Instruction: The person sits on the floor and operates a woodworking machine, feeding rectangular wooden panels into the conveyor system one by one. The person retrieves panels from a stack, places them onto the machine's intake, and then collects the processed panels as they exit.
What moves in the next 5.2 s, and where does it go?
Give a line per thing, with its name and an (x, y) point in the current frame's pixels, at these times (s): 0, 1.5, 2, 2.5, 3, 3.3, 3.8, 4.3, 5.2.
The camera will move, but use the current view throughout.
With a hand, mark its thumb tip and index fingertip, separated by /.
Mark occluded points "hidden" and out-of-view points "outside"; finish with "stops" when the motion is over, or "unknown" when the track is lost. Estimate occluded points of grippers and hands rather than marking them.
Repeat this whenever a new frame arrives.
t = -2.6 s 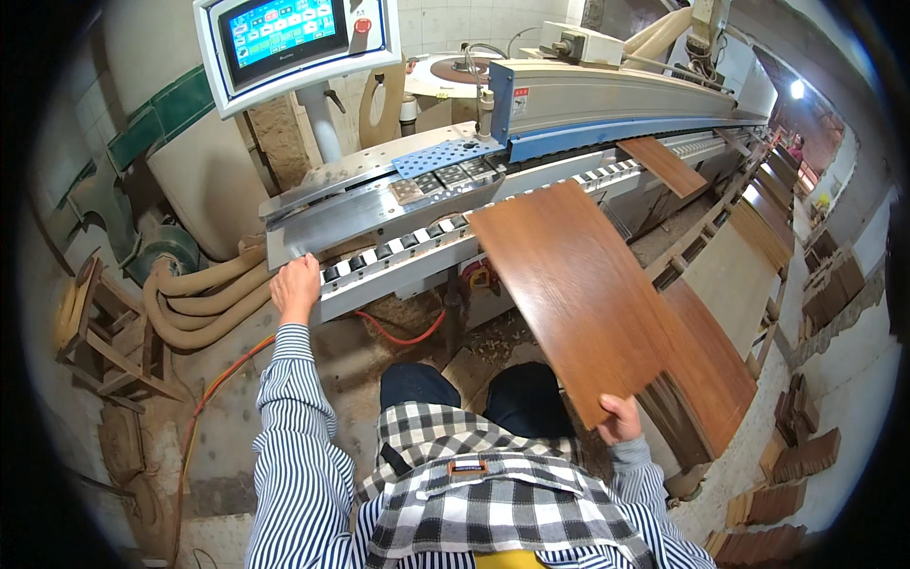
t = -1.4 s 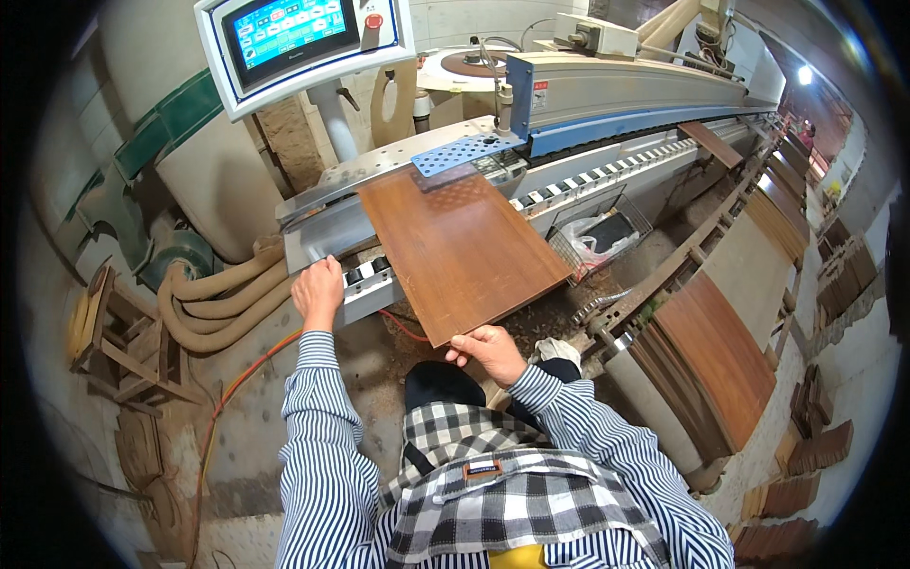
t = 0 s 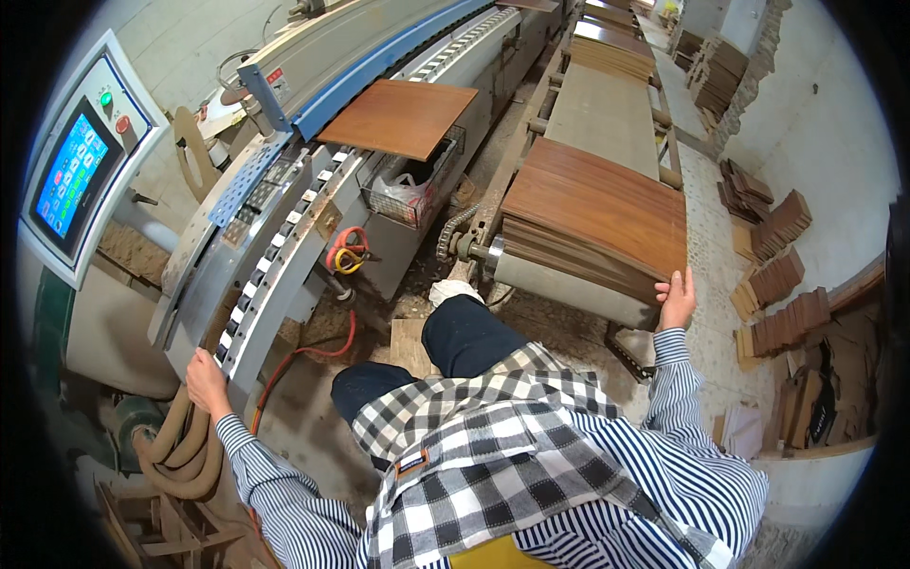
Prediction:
brown wooden panel: (597, 206) (194, 325) (152, 357) (160, 336) (207, 268) (270, 207) (356, 38) stops
brown wooden panel: hidden (585, 217) (585, 217) (585, 217) (585, 217) (585, 217) (595, 209) (591, 213) (466, 222)
right hand: (675, 273)/(685, 268) (391, 318)/(385, 309) (305, 384)/(301, 383) (317, 356)/(316, 363) (355, 281)/(359, 294) (391, 229)/(389, 244) (659, 270)/(673, 261) (642, 291)/(642, 290) (562, 300)/(553, 272)

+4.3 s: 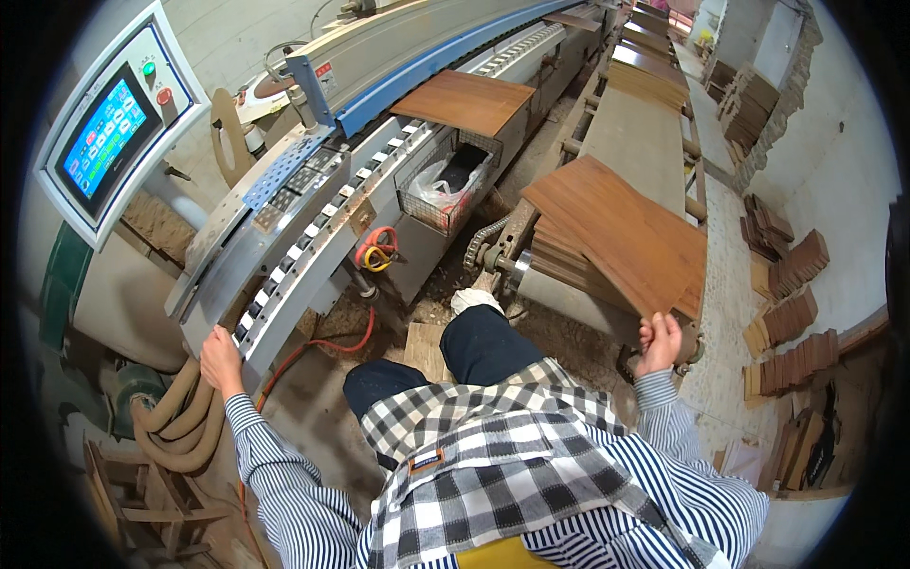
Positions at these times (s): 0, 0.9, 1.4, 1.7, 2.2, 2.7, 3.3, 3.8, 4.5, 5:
brown wooden panel: (619, 235) (500, 232) (218, 312) (192, 323) (193, 310) (248, 251) (375, 51) stops
brown wooden panel: hidden (619, 240) (619, 240) (619, 240) (619, 240) (619, 240) (619, 240) (624, 236) (620, 234) (529, 222)
right hand: (660, 316)/(660, 315) (583, 317)/(577, 289) (368, 337)/(358, 327) (328, 373)/(324, 375) (344, 348)/(341, 354) (389, 278)/(390, 291) (590, 269)/(599, 249) (686, 307)/(693, 304) (627, 300)/(622, 288) (587, 319)/(581, 288)

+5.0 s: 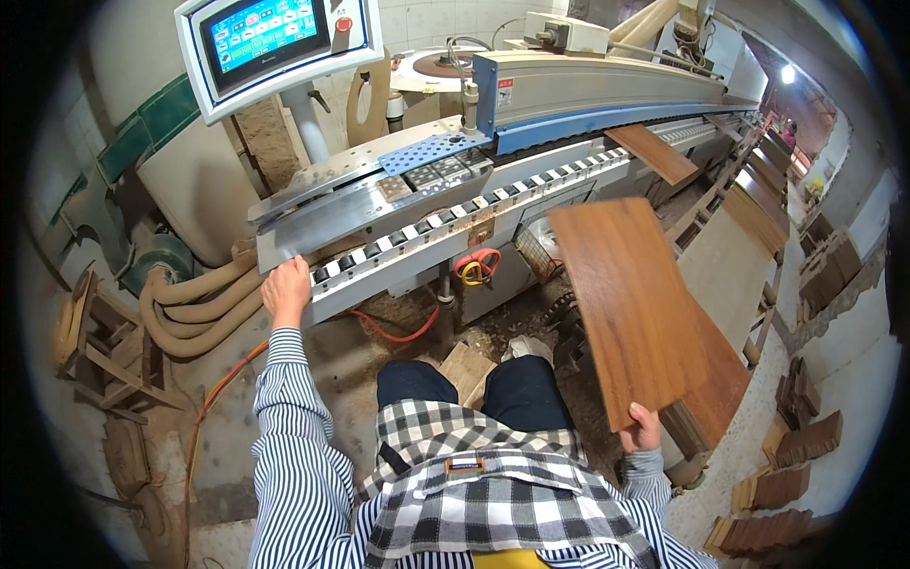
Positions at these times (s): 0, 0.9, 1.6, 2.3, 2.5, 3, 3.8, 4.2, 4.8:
brown wooden panel: (628, 306) (384, 249) (445, 226) (641, 147) stops
brown wooden panel: (719, 381) (719, 381) (719, 381) (719, 381) (686, 352) (674, 345) (629, 317) (471, 259) (376, 248)
right hand: (631, 409)/(636, 380) (404, 345)/(397, 336) (472, 306)/(467, 312) (646, 367)/(656, 355) (707, 428)/(718, 429) (679, 434)/(678, 433) (628, 410)/(634, 386) (525, 343)/(522, 327) (407, 341)/(399, 337)

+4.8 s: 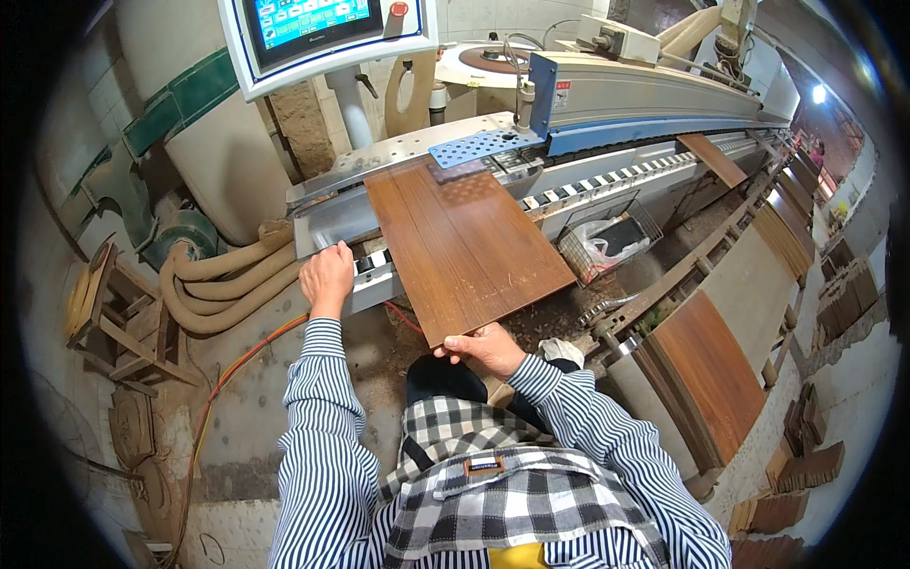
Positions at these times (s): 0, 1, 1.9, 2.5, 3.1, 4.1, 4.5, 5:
brown wooden panel: (465, 249) (556, 221) (724, 166) stops
brown wooden panel: (707, 370) (707, 370) (707, 364) (698, 354) (593, 277) (464, 246) (500, 231) (551, 217)
right hand: (450, 338)/(440, 334) (552, 287)/(546, 298) (723, 450)/(727, 451) (679, 414)/(676, 410) (621, 381)/(621, 356) (440, 341)/(431, 346) (489, 319)/(480, 328) (559, 284)/(550, 295)

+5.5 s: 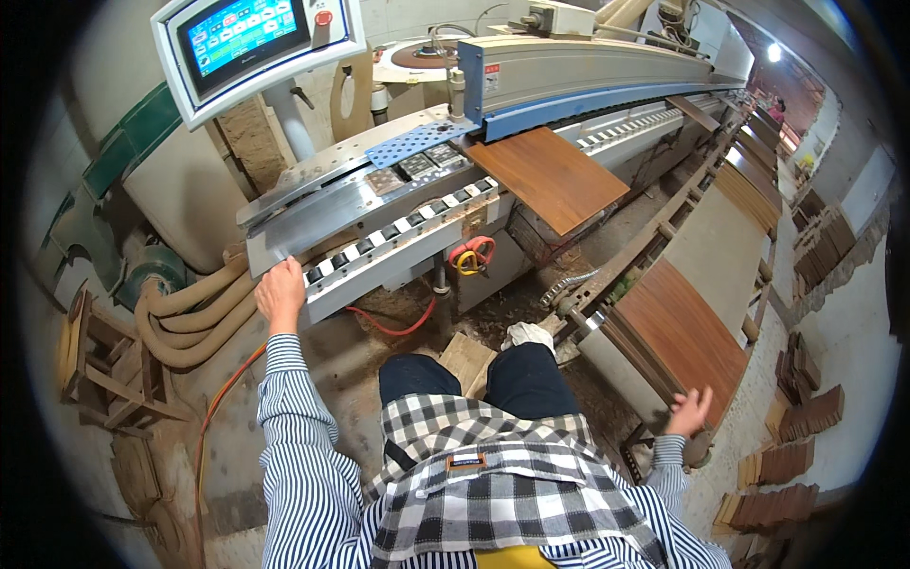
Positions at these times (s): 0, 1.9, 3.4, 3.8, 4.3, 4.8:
brown wooden panel: (682, 330) (388, 257) (473, 208) (640, 118) stops
right hand: (694, 390)/(705, 386) (447, 335)/(434, 327) (502, 272)/(497, 286) (629, 323)/(629, 315) (712, 413)/(716, 414) (659, 412)/(655, 412)

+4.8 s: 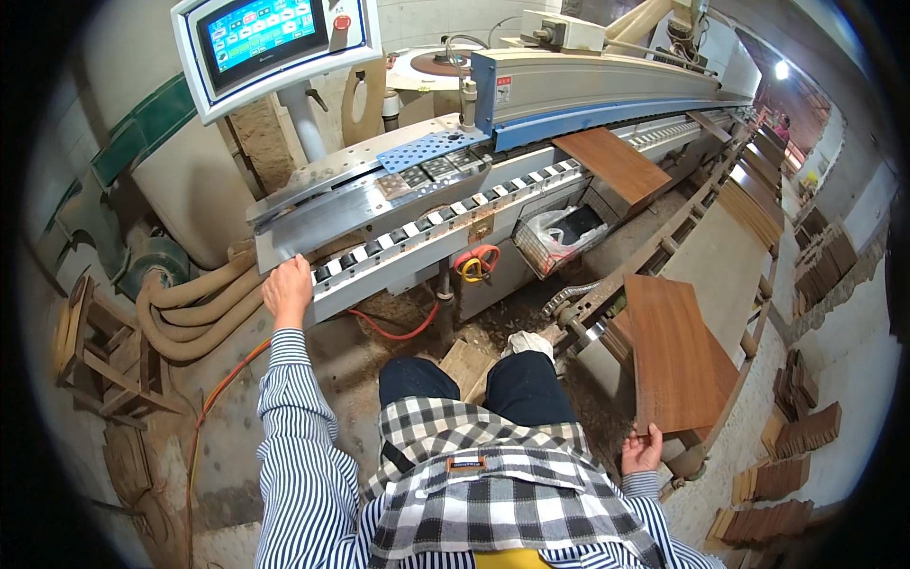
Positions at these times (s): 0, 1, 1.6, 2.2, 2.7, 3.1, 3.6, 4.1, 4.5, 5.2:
brown wooden panel: (671, 353) (483, 255) (388, 243) (431, 224) (504, 206) (615, 167) stops
brown wooden panel: (722, 377) (722, 377) (722, 377) (722, 377) (722, 377) (722, 377) (672, 350) (648, 337) (630, 314) (419, 252)
right hand: (656, 423)/(652, 423) (531, 338)/(528, 324) (417, 334)/(406, 328) (465, 306)/(462, 316) (533, 271)/(526, 280) (679, 393)/(689, 388) (690, 429)/(693, 429) (650, 397)/(648, 393) (645, 404)/(647, 385) (419, 346)/(406, 336)

